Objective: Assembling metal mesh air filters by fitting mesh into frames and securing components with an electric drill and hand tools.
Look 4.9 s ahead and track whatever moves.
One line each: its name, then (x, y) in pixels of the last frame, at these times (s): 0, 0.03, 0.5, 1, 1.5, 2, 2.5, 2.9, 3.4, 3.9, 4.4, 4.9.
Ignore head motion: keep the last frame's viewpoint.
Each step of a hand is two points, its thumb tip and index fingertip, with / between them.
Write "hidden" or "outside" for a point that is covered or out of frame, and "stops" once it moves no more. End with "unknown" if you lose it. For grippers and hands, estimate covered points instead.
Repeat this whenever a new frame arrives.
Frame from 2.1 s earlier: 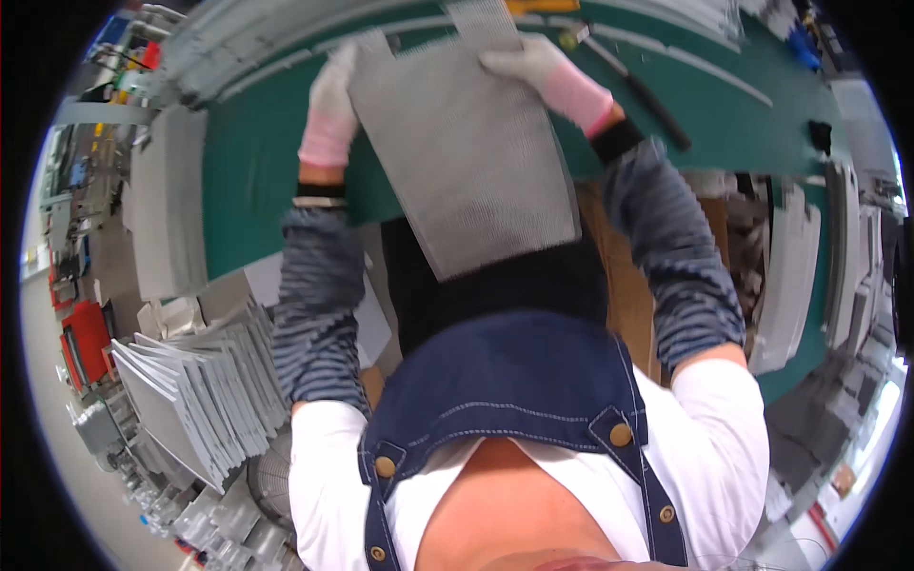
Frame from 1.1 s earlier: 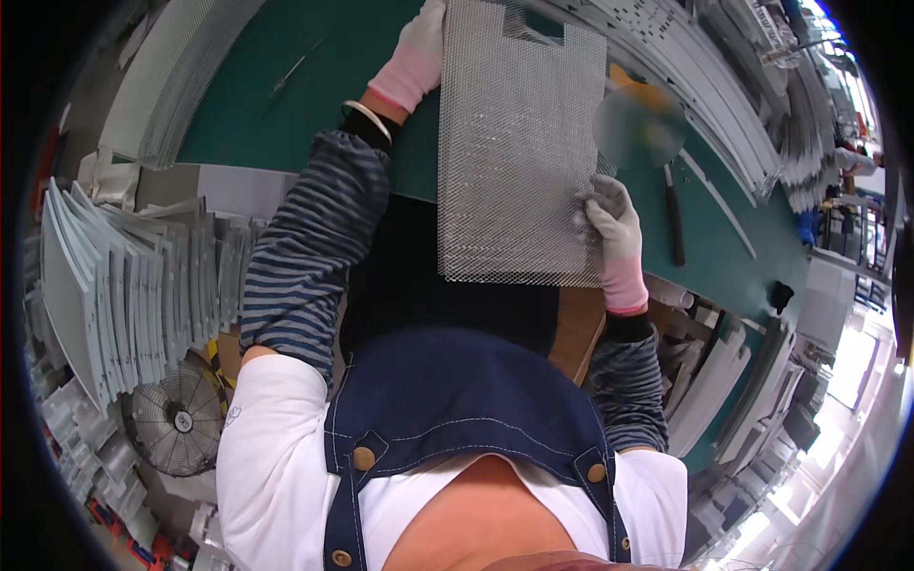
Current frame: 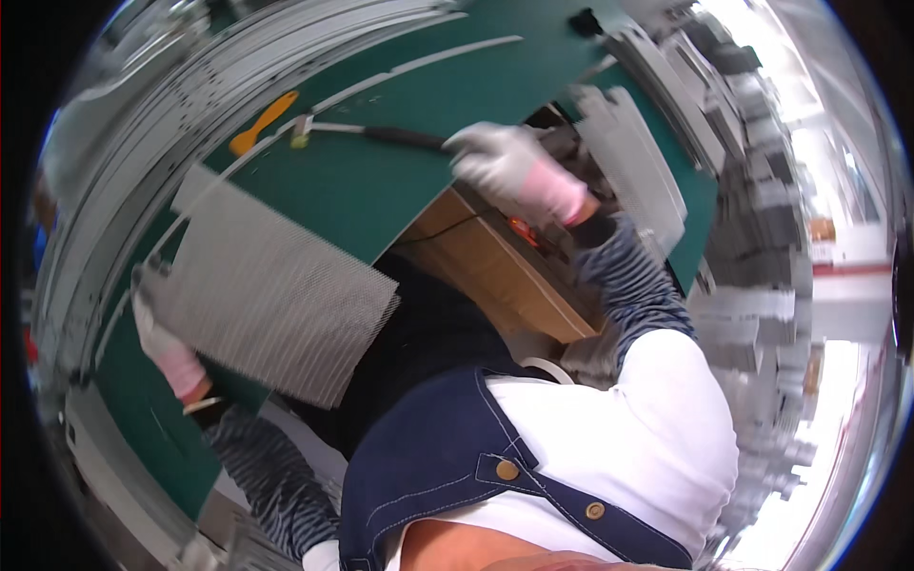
notched metal mesh panel: (271, 293) (267, 290) (277, 281) (270, 290) (278, 294) (238, 312) (299, 359) (316, 367) (312, 338) (308, 330) (323, 328) (322, 326)
orange and black electric screwdriver: (528, 234) (528, 234) (528, 234) (528, 234) (528, 234) (528, 234) (528, 234) (528, 234) (528, 234) (528, 234) (513, 202) (501, 189)
left hand: (150, 291)/(142, 271) (148, 291)/(139, 271) (152, 273)/(149, 255) (132, 283)/(158, 255) (137, 274)/(148, 240) (104, 327)/(116, 291) (139, 356)/(158, 310) (141, 396)/(119, 363) (225, 300)/(223, 286) (234, 272)/(230, 261) (250, 270)/(250, 261) (252, 269)/(251, 261)
right hand: (474, 167)/(465, 146) (512, 142)/(507, 119) (692, 177)/(693, 158) (349, 193)/(332, 171) (300, 214)/(290, 198) (288, 262)/(286, 223) (426, 360)/(406, 346) (287, 271)/(272, 258) (516, 228)/(515, 222) (562, 264)/(577, 239) (521, 218)/(526, 201) (534, 249)/(550, 223)

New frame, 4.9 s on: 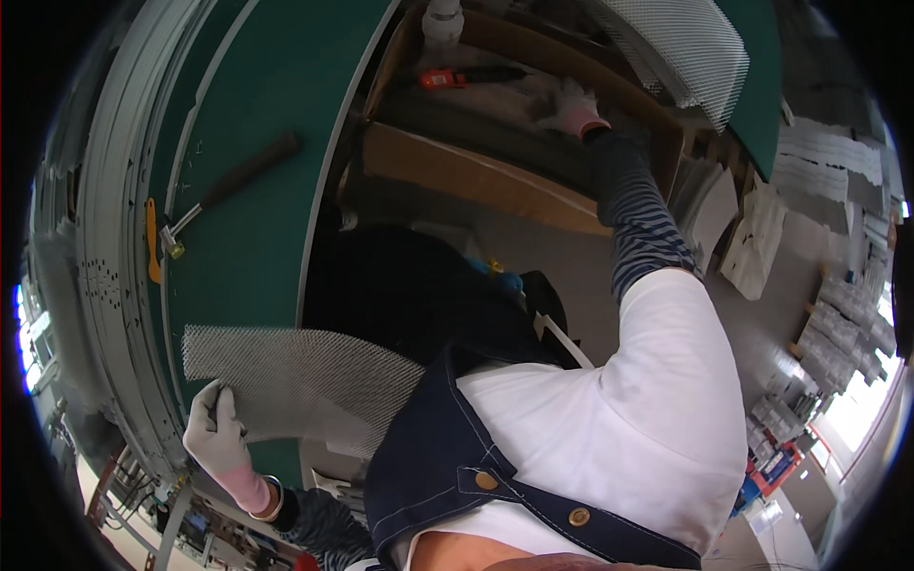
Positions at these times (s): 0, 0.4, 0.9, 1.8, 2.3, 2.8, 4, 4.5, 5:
notched metal mesh panel: (303, 385) (301, 383) (299, 386) (310, 378) (310, 375) (310, 377) (305, 377) (317, 367) (306, 373)
bunch of grey-brown plates: hidden hidden hidden hidden (582, 90) (256, 32) (222, 36) stops
small stack of grey-brown plates: hidden hidden hidden hidden hidden hidden hidden (585, 115) (211, 90)
left hand: (222, 391)/(219, 381) (220, 388)/(217, 378) (219, 391)/(216, 381) (228, 386)/(223, 375) (227, 373)/(221, 363) (236, 374)/(230, 367) (223, 369)/(221, 363) (232, 360)/(229, 354) (227, 376)/(223, 367)
right hand: (549, 125)/(559, 85) (582, 148)/(576, 109) (610, 160)/(595, 113) (614, 149)/(608, 116) (596, 116)/(587, 74) (213, 60)/(208, 57) (640, 177)/(626, 145) (584, 134)/(580, 93) (444, 65)/(443, 38)

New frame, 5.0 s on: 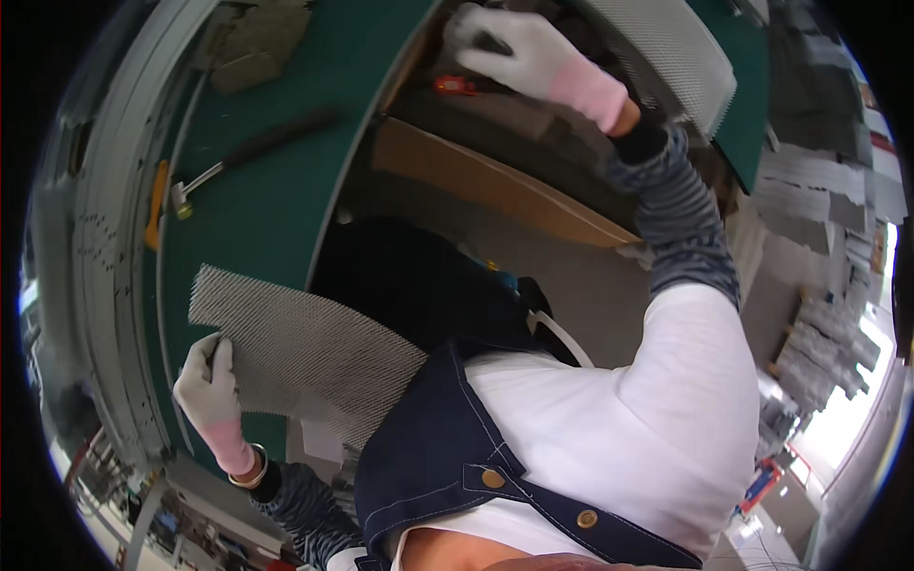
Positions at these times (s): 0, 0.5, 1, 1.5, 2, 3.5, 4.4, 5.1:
notched metal mesh panel: (303, 350) (307, 350) (309, 344) (302, 362) (299, 368) (295, 374) (285, 390) (271, 397)
long aluminium frame strip: (171, 171) (171, 171) (171, 171) (171, 171) (171, 171) (171, 171) (171, 171) (176, 233)
grey-brown tabbed plate: hidden hidden hidden (412, 49) (211, 164) (203, 328) (217, 321) (212, 355)
left hand: (221, 345)/(217, 336) (221, 333)/(221, 329) (222, 329)/(219, 323) (230, 330)/(226, 324) (233, 327)/(231, 327) (218, 360)/(217, 349) (200, 360)/(200, 347) (199, 407)/(202, 387)
right hand: (473, 66)/(474, 42) (595, 157)/(599, 136) (565, 142)/(560, 133) (415, 73)/(421, 45) (219, 169)/(212, 166) (200, 322)/(192, 322) (241, 336)/(233, 312) (181, 164)/(181, 150)

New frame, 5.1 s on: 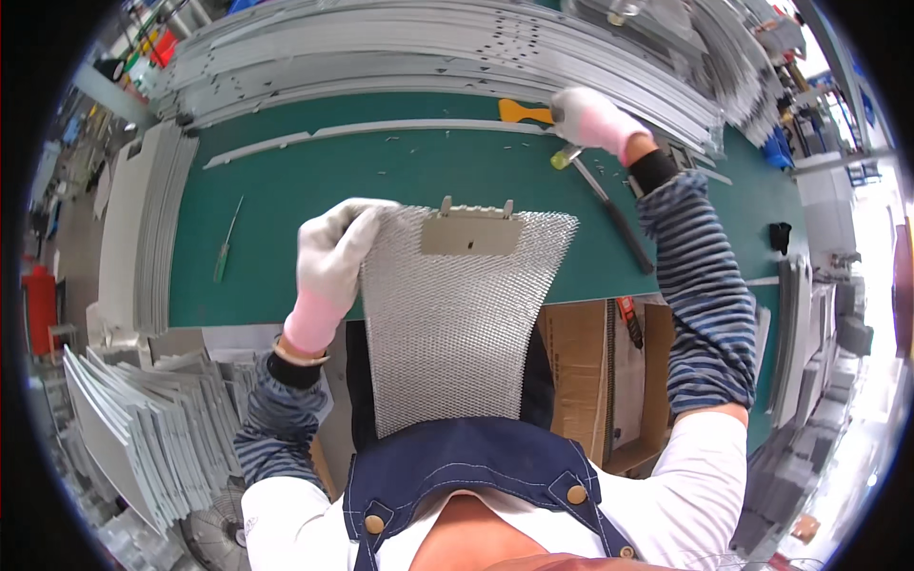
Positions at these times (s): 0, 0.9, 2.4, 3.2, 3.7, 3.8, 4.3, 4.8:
notched metal mesh panel: (454, 317) (451, 320) (443, 371) (544, 349) (440, 257) (392, 217) hidden (405, 356)
long aluminium frame strip: (478, 124) (394, 108) (381, 184) (502, 166) (404, 75) (354, 49) hidden (363, 381)
grey-brown tabbed plate: (470, 233) (485, 223) (462, 283) (664, 269) (526, 68) outside hidden (278, 350)
left hand: (375, 213)/(394, 210) (403, 216)/(409, 170) (309, 263)/(337, 206) (630, 199)/(583, 168) (342, 298)/(345, 310) (290, 281)/(297, 299) unknown
right hand: (557, 129)/(561, 123) (543, 153)/(517, 119) (632, 277)/(583, 221) (674, 250)/(657, 191) (669, 137)/(627, 105) (658, 4)/outside unknown

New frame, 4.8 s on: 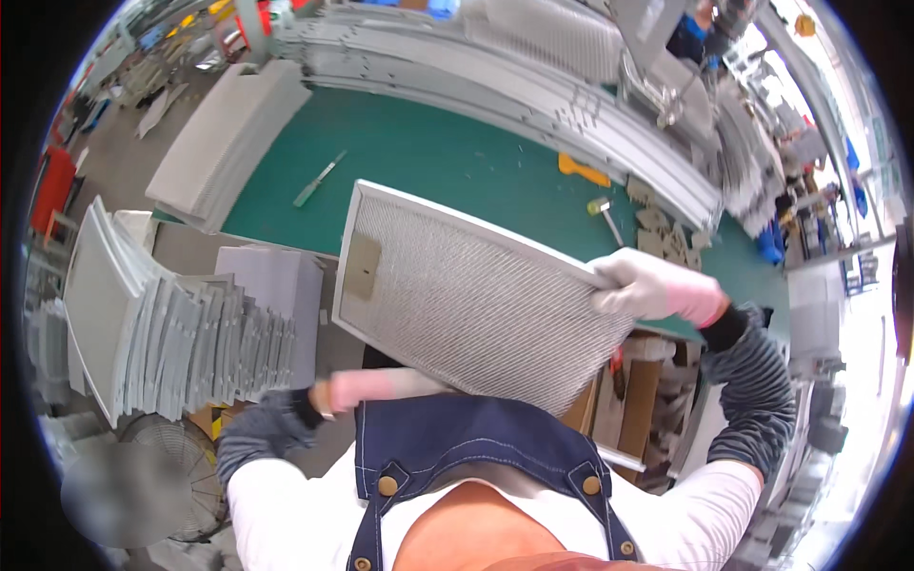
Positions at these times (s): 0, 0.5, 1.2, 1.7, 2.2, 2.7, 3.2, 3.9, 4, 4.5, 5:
notched metal mesh panel: (471, 303) (464, 340) (484, 353) (514, 193) (493, 91) (519, 172) (543, 346) (508, 347) (502, 345) (492, 331) (485, 340)
long aluminium frame strip: (386, 350) (383, 378) (412, 383) (432, 170) (348, 72) (510, 53) (592, 294) (527, 277) (509, 280) (495, 266) (488, 262)
grey-brown tabbed plate: (363, 266) (351, 310) (382, 319) (462, 255) (558, 184) (642, 125) (644, 373) hidden hidden hidden hidden
left hand: (445, 391)/(462, 374) (496, 285)/(487, 274) (517, 335)/(516, 296) (501, 256)/(507, 262) (371, 110)/(377, 106) (422, 177)/(404, 149) (538, 301)/(518, 295) (444, 290)/(431, 284) (438, 285)/(436, 281) (428, 289)/(425, 266) (461, 272)/(462, 261)
right hand: (599, 292)/(595, 284) (563, 310)/(549, 295) (574, 351)/(572, 319) (608, 249)/(606, 236) (599, 198)/(596, 192) (477, 332)/(477, 288) (634, 317)/(638, 305) (488, 296)/(497, 285) (485, 302)/(496, 285) (496, 284)/(510, 278) (484, 285)/(505, 271)

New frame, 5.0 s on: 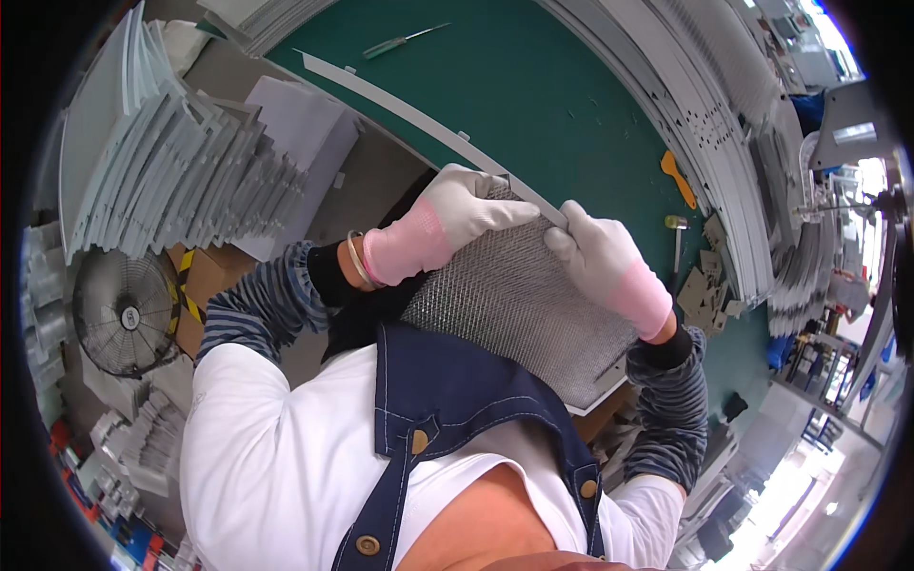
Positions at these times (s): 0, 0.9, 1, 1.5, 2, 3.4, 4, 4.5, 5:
notched metal mesh panel: (514, 300) (782, 238) (745, 278) (586, 273) (588, 273) (659, 137) (601, 63) (627, 71) (637, 74)
mallet with black handle: (677, 268) (677, 268) (677, 268) (677, 268) (677, 268) (677, 268) (679, 264) (681, 261) (764, 272)
long aluminium frame strip: (560, 218) (679, 126) (650, 180) (486, 210) (498, 220) (691, 94) (622, 13) (651, 40) (667, 49)
grey-brown tabbed plate: hidden (658, 295) (602, 370) (498, 367) (530, 368) (547, 52) outside outside outside
left hand: (528, 214)/(531, 202) (763, 45)/(746, 43) (752, 126)/(770, 66) (667, 245)/(727, 244) (662, 224)/(661, 202) (509, 42)/(523, 86) (700, 219)/(725, 181) (687, 196)/(691, 170) (689, 189)/(700, 172)
right hand: (543, 239)/(569, 234) (776, 328)/(799, 293) (811, 344)/(810, 312) (666, 280)/(668, 250) (663, 261)/(719, 249) (781, 274)/(782, 267) (682, 257)/(685, 238) (677, 239)/(687, 226) (742, 234)/(746, 192)

